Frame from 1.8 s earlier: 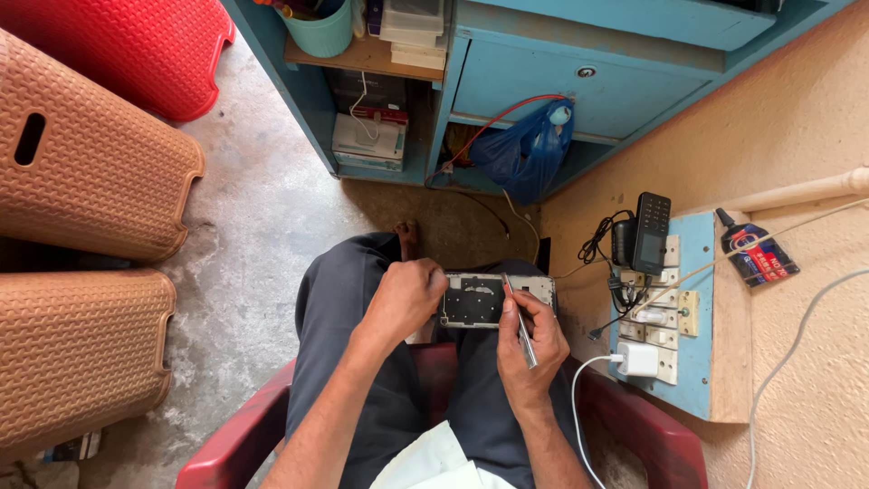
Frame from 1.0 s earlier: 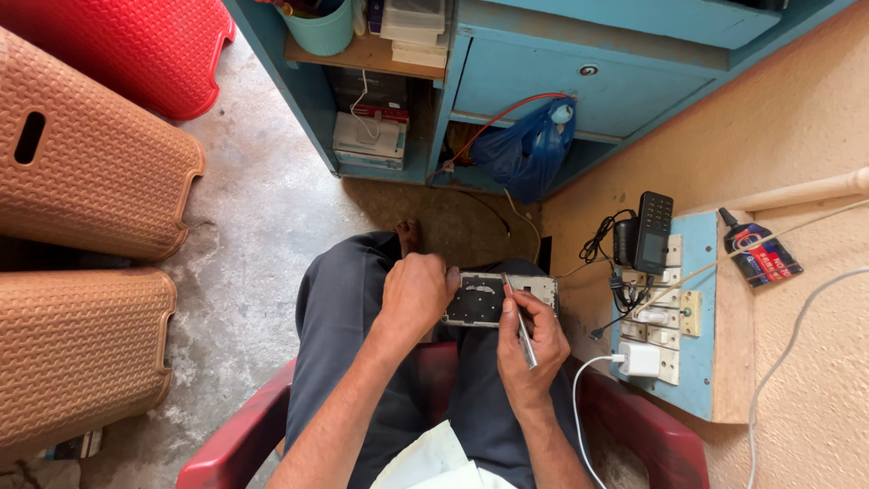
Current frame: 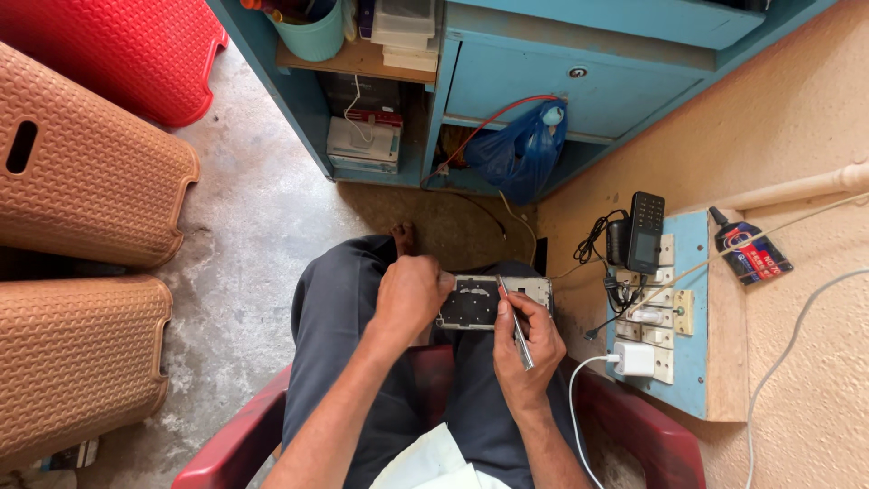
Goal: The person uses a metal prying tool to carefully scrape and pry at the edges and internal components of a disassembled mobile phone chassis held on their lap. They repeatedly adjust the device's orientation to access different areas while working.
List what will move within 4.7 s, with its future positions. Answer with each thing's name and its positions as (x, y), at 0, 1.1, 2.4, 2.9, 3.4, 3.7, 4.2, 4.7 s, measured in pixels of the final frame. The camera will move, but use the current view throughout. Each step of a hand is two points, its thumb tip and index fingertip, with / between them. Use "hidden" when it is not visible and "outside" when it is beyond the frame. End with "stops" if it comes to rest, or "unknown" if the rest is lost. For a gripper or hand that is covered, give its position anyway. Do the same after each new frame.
left hand: (451, 272)/(434, 280) (439, 279)/(440, 273) (424, 263)/(416, 262) (408, 262)/(401, 262) (322, 234)/(325, 251) (444, 280)/(428, 262) (436, 282)/(436, 275) (406, 272)/(399, 273)

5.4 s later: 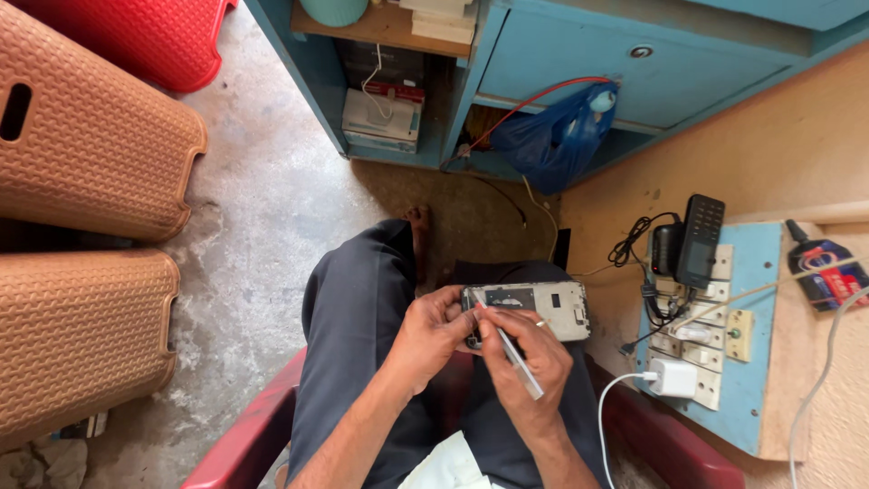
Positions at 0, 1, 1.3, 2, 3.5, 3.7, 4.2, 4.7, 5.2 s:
disassembled phone chassis: (525, 312) (519, 311) (519, 312) (512, 314) (484, 331) stops
metal prying tool: (508, 348) (518, 341) (559, 339) (575, 341) (537, 290) (537, 295) (541, 297) (549, 298) (547, 289)
left hand: (480, 307)/(486, 304) (475, 309)/(482, 301) (475, 309)/(481, 298) (469, 310)/(474, 298) (467, 323)/(476, 306) stops
right hand: (486, 322)/(490, 309) (494, 318)/(500, 302) (540, 312)/(548, 300) (557, 316)/(565, 302) (501, 300)/(527, 283) (521, 290)/(527, 279) (522, 295)/(528, 280) (524, 302)/(536, 283) (513, 302)/(536, 283)

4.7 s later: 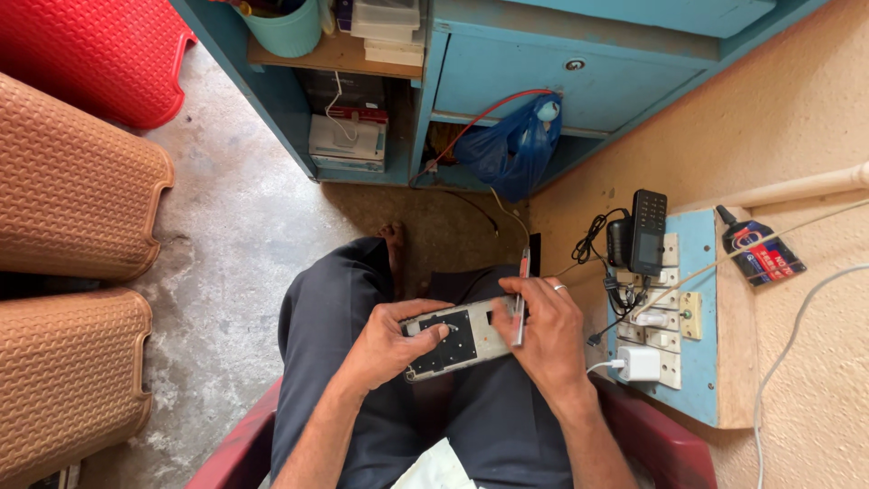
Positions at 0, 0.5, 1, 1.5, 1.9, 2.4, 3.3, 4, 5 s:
metal prying tool: (521, 297) (520, 289) (525, 289) (545, 291) (535, 299) (533, 300) (538, 341) (512, 352) (555, 346)
right hand: (499, 303)/(508, 283) (489, 304)/(509, 284) (500, 299)/(512, 280) (531, 297)/(527, 274) (507, 303)/(520, 291) (504, 302)/(520, 289) (526, 326)/(520, 297) (498, 340)/(501, 321) (546, 333)/(536, 308)

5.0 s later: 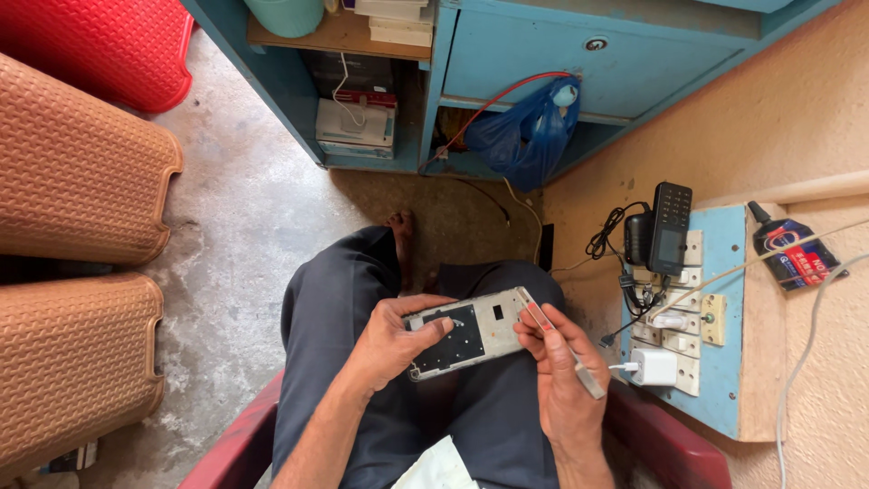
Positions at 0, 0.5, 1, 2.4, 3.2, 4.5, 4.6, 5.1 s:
metal prying tool: (563, 346) (573, 346) (554, 354) (534, 356) (546, 347) (523, 360) (539, 354) (540, 355)
right hand: (553, 333)/(544, 306) (569, 324)/(551, 311) (536, 339)/(532, 320) (514, 334)/(525, 327) (531, 327)/(540, 319) (510, 344)/(514, 333) (523, 336)/(525, 324) (525, 330)/(527, 318)

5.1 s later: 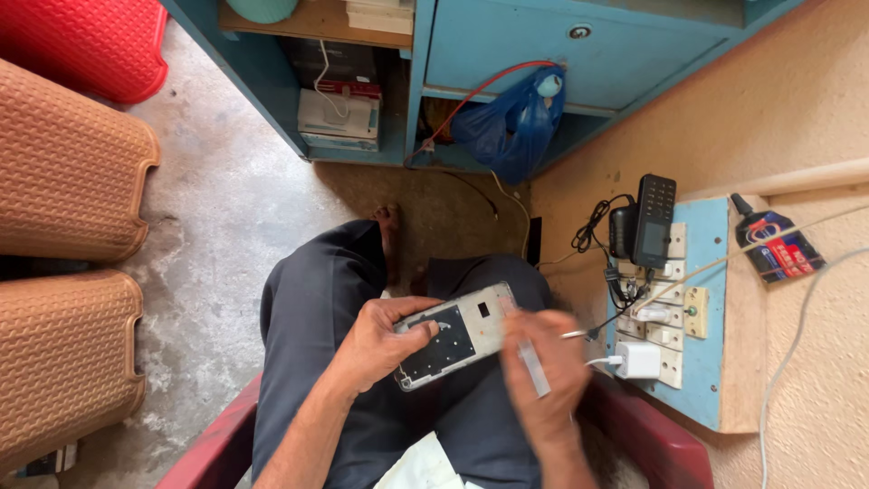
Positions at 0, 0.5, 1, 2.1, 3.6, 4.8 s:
disassembled phone chassis: (458, 336) (457, 334) (455, 330) (453, 330) (474, 333) (487, 342)
metal prying tool: (525, 350) (516, 350) (521, 343) (523, 331) (545, 328) (517, 329)
left hand: (432, 327)/(446, 309) (432, 327)/(446, 309) (432, 323)/(444, 305) (427, 324)/(438, 307) (490, 304)/(469, 279) (480, 320)/(471, 313)
right hand: (510, 326)/(512, 313) (500, 328)/(501, 317) (503, 331)/(504, 316) (507, 315)/(513, 307) (532, 307)/(533, 283) (501, 311)/(503, 293)

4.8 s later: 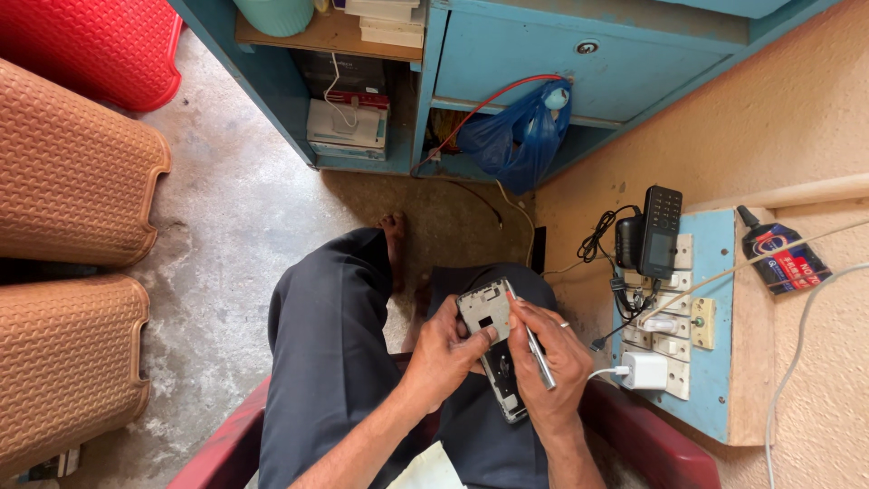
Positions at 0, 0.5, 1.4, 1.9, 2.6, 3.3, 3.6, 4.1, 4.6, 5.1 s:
metal prying tool: (531, 338) (525, 341) (552, 336) (558, 335) (535, 339) (536, 339) (537, 339) (521, 346) (509, 350) (507, 349)
right hand: (515, 320)/(516, 302) (512, 322)/(514, 306) (539, 322)/(544, 293) (545, 320)/(548, 306) (522, 322)/(527, 305) (520, 321)/(525, 304) (520, 322)/(525, 305) (505, 328)/(508, 310) (492, 335)/(492, 316) (489, 334)/(490, 314)

